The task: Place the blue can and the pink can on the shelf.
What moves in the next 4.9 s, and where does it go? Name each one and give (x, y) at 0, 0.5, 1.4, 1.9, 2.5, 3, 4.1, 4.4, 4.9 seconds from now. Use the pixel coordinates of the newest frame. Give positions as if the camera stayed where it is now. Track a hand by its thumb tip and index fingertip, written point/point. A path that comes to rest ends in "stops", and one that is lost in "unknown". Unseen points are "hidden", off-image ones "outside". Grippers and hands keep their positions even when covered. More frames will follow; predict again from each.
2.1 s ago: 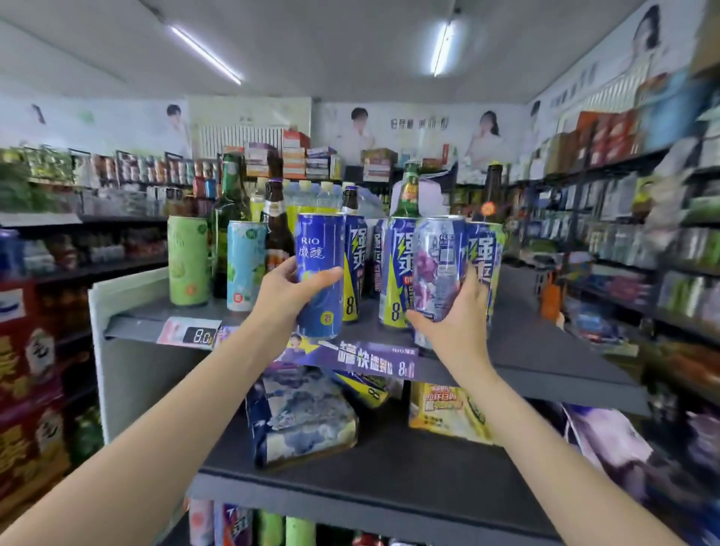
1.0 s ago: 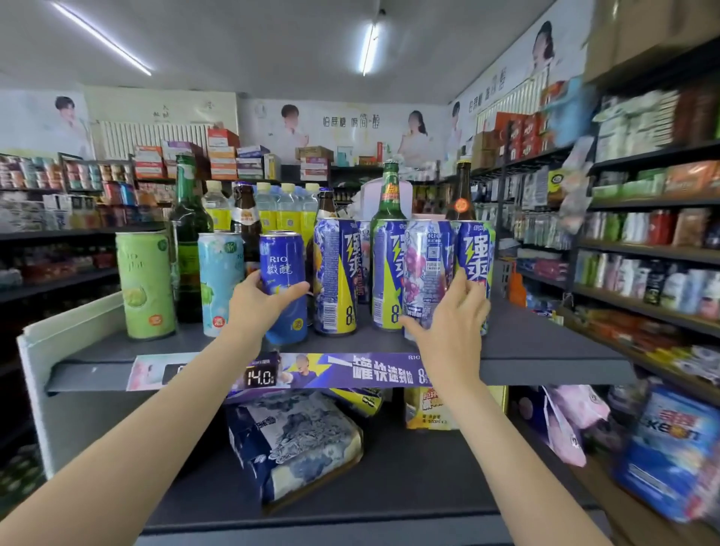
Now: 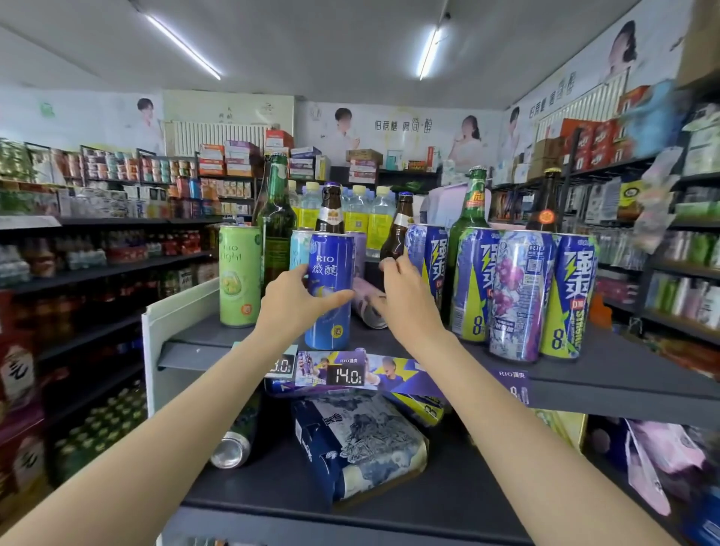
blue RIO can: (330, 292) (330, 292) (349, 291) (355, 285) stops
pink peach can: (367, 304) (366, 303) (411, 295) (395, 289) stops
brown bottle with yellow label: (546, 214) (546, 214) (546, 214) (546, 214) (546, 214) (546, 214) (561, 256) (699, 229) outside
left hand: (353, 288)/(321, 274) (352, 289)/(321, 273) (359, 316)/(336, 296) (363, 324)/(334, 294) (343, 284)/(341, 262) (533, 232)/(517, 212) (595, 320)/(579, 276) (615, 335)/(590, 288) outside
right hand: (371, 289)/(382, 262) (373, 322)/(382, 287) (398, 255)/(426, 240) (381, 326)/(411, 324) (419, 292)/(433, 272) (619, 237)/(629, 225) (548, 280)/(569, 256) (676, 281)/(697, 237) outside

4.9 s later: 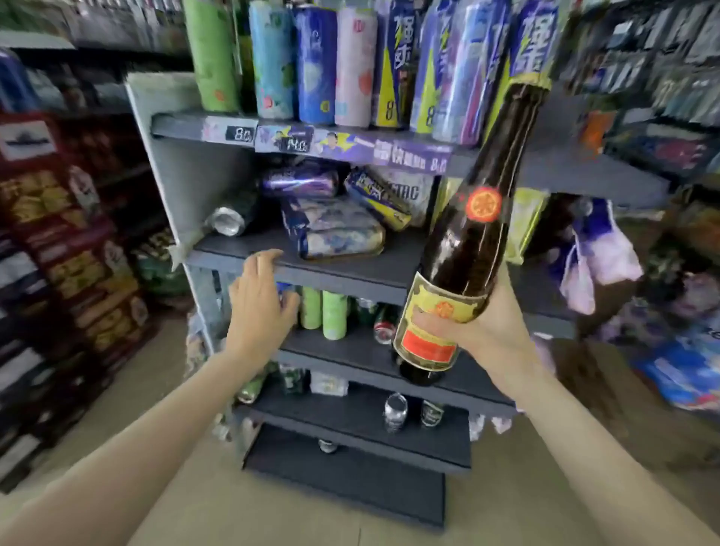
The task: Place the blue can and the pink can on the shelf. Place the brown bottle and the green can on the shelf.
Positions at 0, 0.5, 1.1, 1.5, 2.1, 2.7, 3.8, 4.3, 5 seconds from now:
brown bottle with yellow label: (464, 248) (319, 423) (280, 460) (283, 436) (277, 419) (277, 437) stops
light green RIO can: (252, 386) (252, 386) (252, 386) (252, 386) (252, 386) (257, 380) (283, 395) (309, 391) (300, 391)
green Snow beer can: hidden (295, 368) (295, 368) (295, 368) (295, 368) (295, 368) (343, 395) (358, 386) (340, 403)
left hand: (288, 289)/(278, 256) (240, 454)/(241, 431) (249, 488)/(252, 460) (246, 484)/(249, 457) (246, 474)/(254, 452) (255, 410)/(255, 395) (277, 417)/(282, 415) (312, 422)/(313, 400) (300, 414)/(301, 388)
right hand: (411, 333)/(449, 256) (307, 475)/(326, 427) (280, 487)/(288, 452) (274, 457)/(291, 431) (270, 439)/(289, 417) (288, 430)/(289, 416) (320, 420)/(339, 404) (339, 406)/(360, 394) (330, 395)/(324, 381)

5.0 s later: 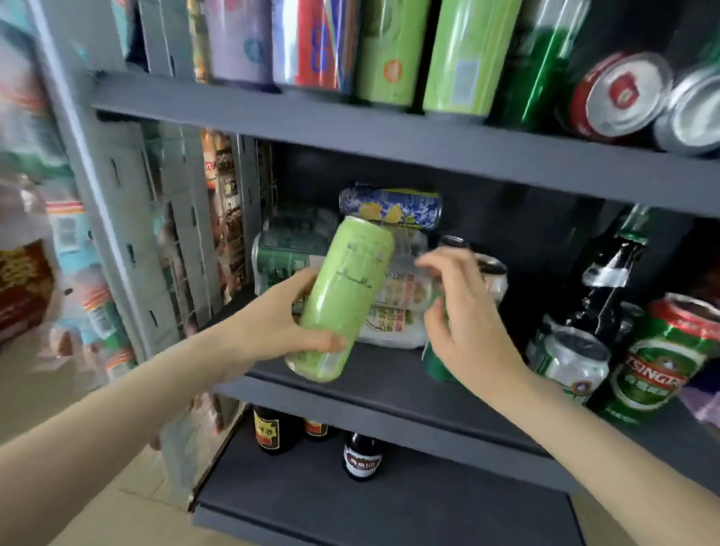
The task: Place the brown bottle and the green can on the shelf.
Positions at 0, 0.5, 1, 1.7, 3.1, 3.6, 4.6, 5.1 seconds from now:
light green RIO can: (341, 299) outside hidden hidden hidden hidden hidden hidden

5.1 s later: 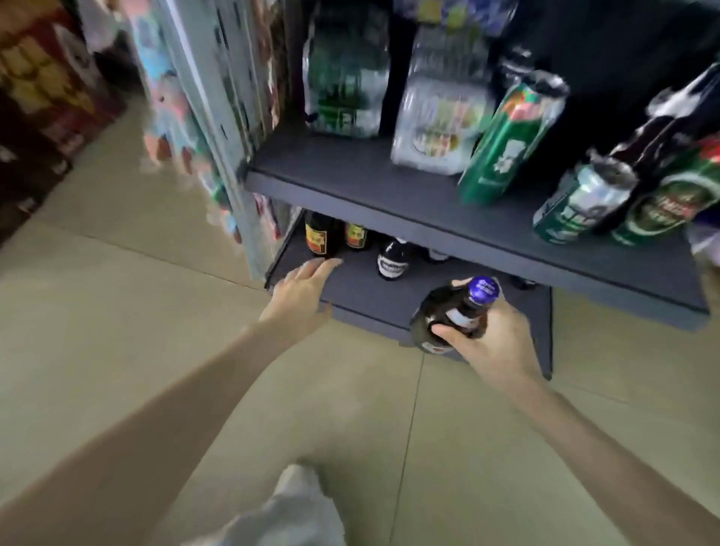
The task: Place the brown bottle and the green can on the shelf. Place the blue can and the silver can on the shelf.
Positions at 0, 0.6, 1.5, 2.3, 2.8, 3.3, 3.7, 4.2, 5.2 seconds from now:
brown bottle with white label: (452, 316) (431, 281) (426, 275) stops
left hand: (328, 306)/(340, 256) (341, 310)/(343, 278) (317, 252)/(326, 214) unknown
right hand: (433, 332)/(452, 295) (418, 276)/(444, 261) (436, 295)/(451, 256) unknown

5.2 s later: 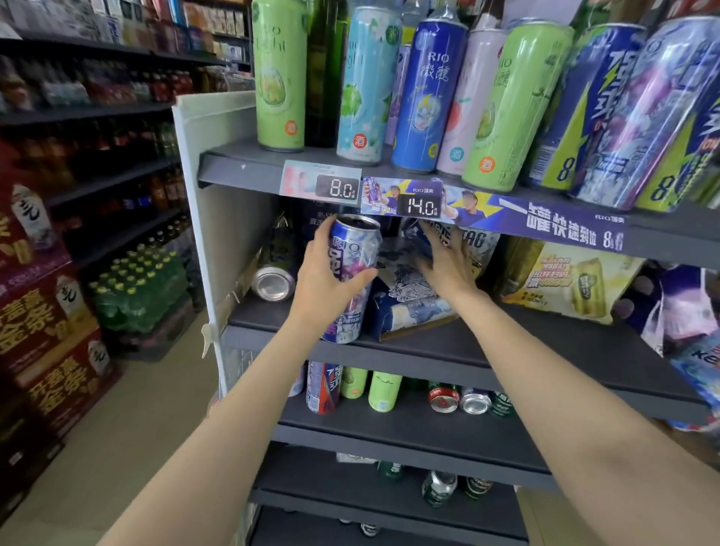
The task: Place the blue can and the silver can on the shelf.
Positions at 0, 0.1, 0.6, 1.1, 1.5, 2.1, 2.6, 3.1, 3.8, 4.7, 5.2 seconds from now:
silver and purple grape can: (350, 278) (346, 278) (344, 279) (345, 278) (344, 279) (353, 300) (561, 140) (682, 78) outside outside outside
blue can with orange print: (433, 240) (434, 240) (457, 252) (524, 303) (495, 296) (493, 313) outside outside (710, 146) hidden hidden
left hand: (374, 270)/(336, 217) (374, 267)/(332, 216) (370, 275)/(330, 219) (373, 298)/(331, 245) (371, 302)/(329, 252) (379, 338)/(348, 277) (634, 171)/(506, 63) outside/(627, 7) outside/(712, 64) outside (666, 144)/(675, 103)
right hand: (420, 258)/(424, 220) (415, 256)/(417, 217) (441, 261)/(466, 238) (511, 275)/(555, 262) (508, 246)/(527, 242) (460, 324)/(499, 291) outside outside (689, 185)/(702, 163) outside (673, 187)/(692, 163)

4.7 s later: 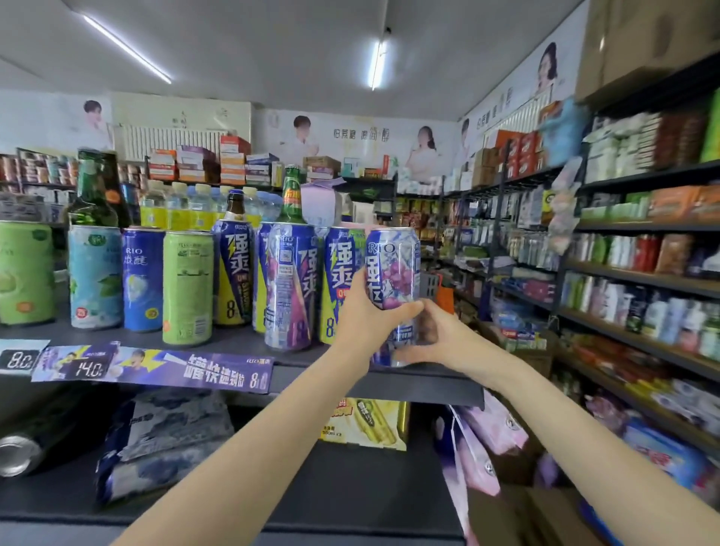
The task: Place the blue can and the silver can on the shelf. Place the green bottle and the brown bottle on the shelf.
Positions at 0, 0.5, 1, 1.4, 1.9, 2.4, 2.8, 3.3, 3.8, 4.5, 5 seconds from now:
silver and purple grape can: (393, 295) (390, 284) (369, 288) (369, 288) (369, 288) (369, 288) (369, 288) hidden hidden hidden hidden
green glass beer bottle: (291, 200) (291, 200) (291, 200) (294, 214) (298, 209) (250, 99) (131, 201) outside outside outside outside
left hand: (421, 303)/(386, 270) (283, 301)/(274, 274) (230, 212)/(230, 180) (229, 209)/(240, 189) (229, 215)/(244, 220) (219, 171)/(200, 110) (97, 308)/(69, 190) outside outside outside outside
right hand: (389, 355)/(392, 308) (370, 321)/(400, 298) (308, 196)/(337, 158) (269, 207)/(305, 158) (275, 188)/(297, 177) (240, 49)/(273, 33) (95, 92)/(123, 94) outside outside outside outside

